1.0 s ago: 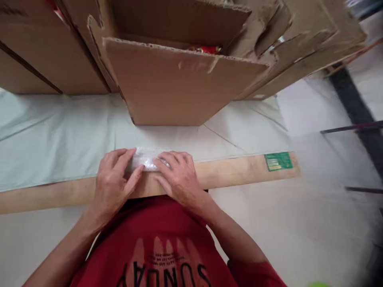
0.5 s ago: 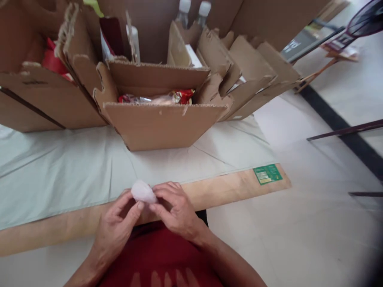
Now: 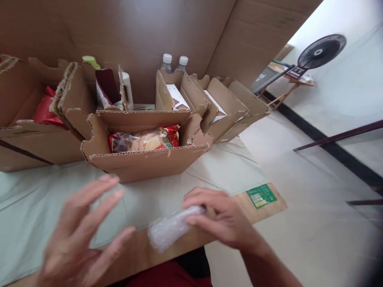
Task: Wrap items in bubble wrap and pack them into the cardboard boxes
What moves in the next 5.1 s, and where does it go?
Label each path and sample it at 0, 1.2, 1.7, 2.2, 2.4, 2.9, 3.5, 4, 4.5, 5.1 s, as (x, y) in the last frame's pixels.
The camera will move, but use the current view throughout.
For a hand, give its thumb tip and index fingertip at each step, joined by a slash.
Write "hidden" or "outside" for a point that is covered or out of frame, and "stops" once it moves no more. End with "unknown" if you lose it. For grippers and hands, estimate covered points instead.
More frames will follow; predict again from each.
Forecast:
bubble wrap piece: (175, 227) (185, 149) (179, 167) (173, 150) (189, 149) (199, 188) (175, 186) hidden hidden hidden
cardboard box with red and clear cracker bag: (147, 150) (147, 150) (128, 168) (90, 156) (137, 151) (166, 172) (173, 162) (147, 114) stops
left hand: (129, 217)/(129, 190) (120, 183)/(79, 141) (113, 195)/(107, 177) unknown
right hand: (184, 219)/(179, 213) (225, 155)/(223, 148) (182, 171)/(180, 169) (188, 173)/(186, 167) (191, 170)/(194, 170) (206, 184)/(201, 169) (190, 190)/(190, 191) (182, 172)/(178, 171) (181, 173)/(176, 172) (143, 163)/(133, 149)

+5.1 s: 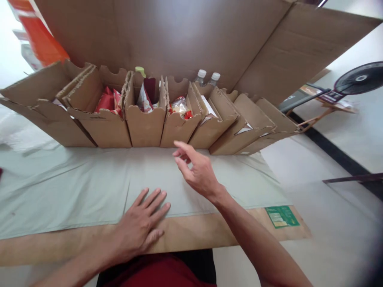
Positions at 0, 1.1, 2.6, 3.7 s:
cardboard box with white and maroon pouch: (146, 113) (181, 208) (189, 154) (189, 154)
left hand: (160, 226)/(171, 205) (143, 223)/(141, 208) (30, 146)/(25, 141) (139, 208)/(137, 191)
right hand: (177, 158)/(170, 144) (232, 222)/(236, 188) (202, 210)/(202, 195) (179, 206)/(173, 197)

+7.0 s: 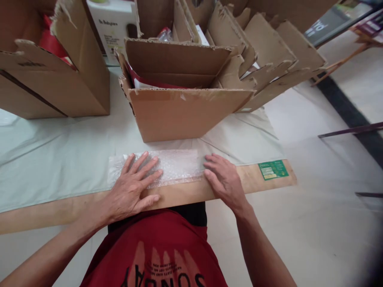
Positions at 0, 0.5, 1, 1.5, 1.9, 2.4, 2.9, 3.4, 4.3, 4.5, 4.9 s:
bubble wrap piece: (157, 168) (154, 173) (119, 177) (117, 169) (117, 166) (117, 162) (116, 160) (115, 159) (113, 166) (111, 171) (123, 187)
left hand: (158, 194)/(163, 171) (120, 166)/(118, 166) (110, 128)/(116, 121) (115, 211)/(126, 197) (111, 191)/(116, 182) (115, 182)/(119, 165) (111, 195)/(119, 187) (109, 176)/(111, 166) (92, 191)/(93, 187) (113, 194)/(118, 187) (124, 187)/(124, 184)
right hand: (203, 171)/(199, 164) (191, 160)/(190, 162) (138, 210)/(128, 191) (139, 201)/(129, 194) (138, 191)/(129, 176) (138, 196)/(125, 189) (134, 184)/(128, 185) (135, 176)/(126, 175) (127, 172)/(122, 167) (128, 176)/(122, 171) (136, 188)/(138, 161)

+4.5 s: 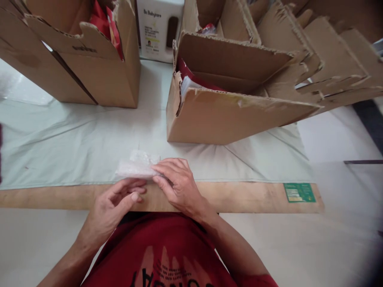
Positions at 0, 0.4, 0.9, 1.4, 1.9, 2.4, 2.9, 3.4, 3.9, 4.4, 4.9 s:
cardboard box with white and maroon pouch: (232, 94) (232, 94) (232, 94) (232, 94) (232, 94) (232, 94) (232, 94) (209, 156) (190, 139) (171, 133) (175, 114)
bubble wrap piece: (138, 167) (148, 186) (194, 180) (346, 65) (205, 105) (216, 93) (227, 89) (204, 123) (191, 120) (180, 120) (183, 110)
left hand: (138, 191)/(140, 184) (153, 187)/(150, 183) (169, 154)/(184, 121) (218, 115)/(221, 109) (222, 111)/(217, 113) (221, 110)/(210, 109) unknown
right hand: (155, 175)/(149, 169) (163, 190)/(166, 162) (206, 186)/(206, 186) outside/(381, 75) (229, 94)/(231, 99) (231, 76)/(252, 99) (281, 136)/(292, 115) (258, 179)/(262, 149) (218, 201)/(234, 178) (194, 175)/(191, 154) (184, 168)/(186, 148)

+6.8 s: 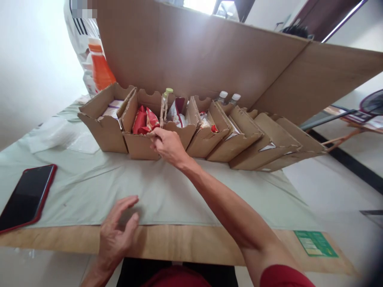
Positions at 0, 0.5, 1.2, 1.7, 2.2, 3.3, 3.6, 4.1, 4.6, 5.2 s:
cardboard box with red snack bags: (144, 128) (192, 231) (207, 159) stops
bubble wrap piece: hidden hidden hidden (69, 135) (52, 131) (204, 221) (230, 228) (239, 212) (218, 214) (203, 208)
right hand: (153, 140)/(147, 143) (254, 209)/(245, 188) (224, 184)/(223, 173) (215, 193)/(216, 183) (214, 193)/(216, 184) (199, 232)/(195, 210) (236, 230)/(226, 202) (286, 233)/(258, 206) (267, 234)/(251, 211) (188, 225)/(183, 209)

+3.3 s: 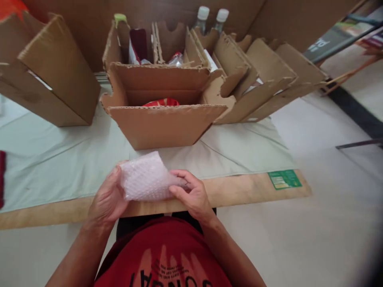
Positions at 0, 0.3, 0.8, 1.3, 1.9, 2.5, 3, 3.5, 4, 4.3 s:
bubble wrap piece: (148, 179) (180, 181) (192, 163) (172, 169) (169, 165) (171, 170) (152, 179) (122, 174) (97, 161) (98, 152)
left hand: (121, 165)/(134, 164) (154, 178)/(153, 163) (149, 182)/(158, 168) (112, 171)/(123, 176) (151, 189)/(156, 171) (128, 180)/(126, 173) (101, 164)/(98, 148) (102, 113)/(107, 110) (109, 204)/(114, 187) (110, 179)/(102, 165)
right hand: (167, 188)/(168, 169) (201, 181)/(199, 156) (251, 175)/(229, 154) (236, 179)/(226, 161) (165, 183)/(160, 170) (208, 154)/(208, 151) (199, 197)/(199, 175) (148, 215)/(144, 182) (134, 191)/(129, 179) (139, 189)/(130, 171)

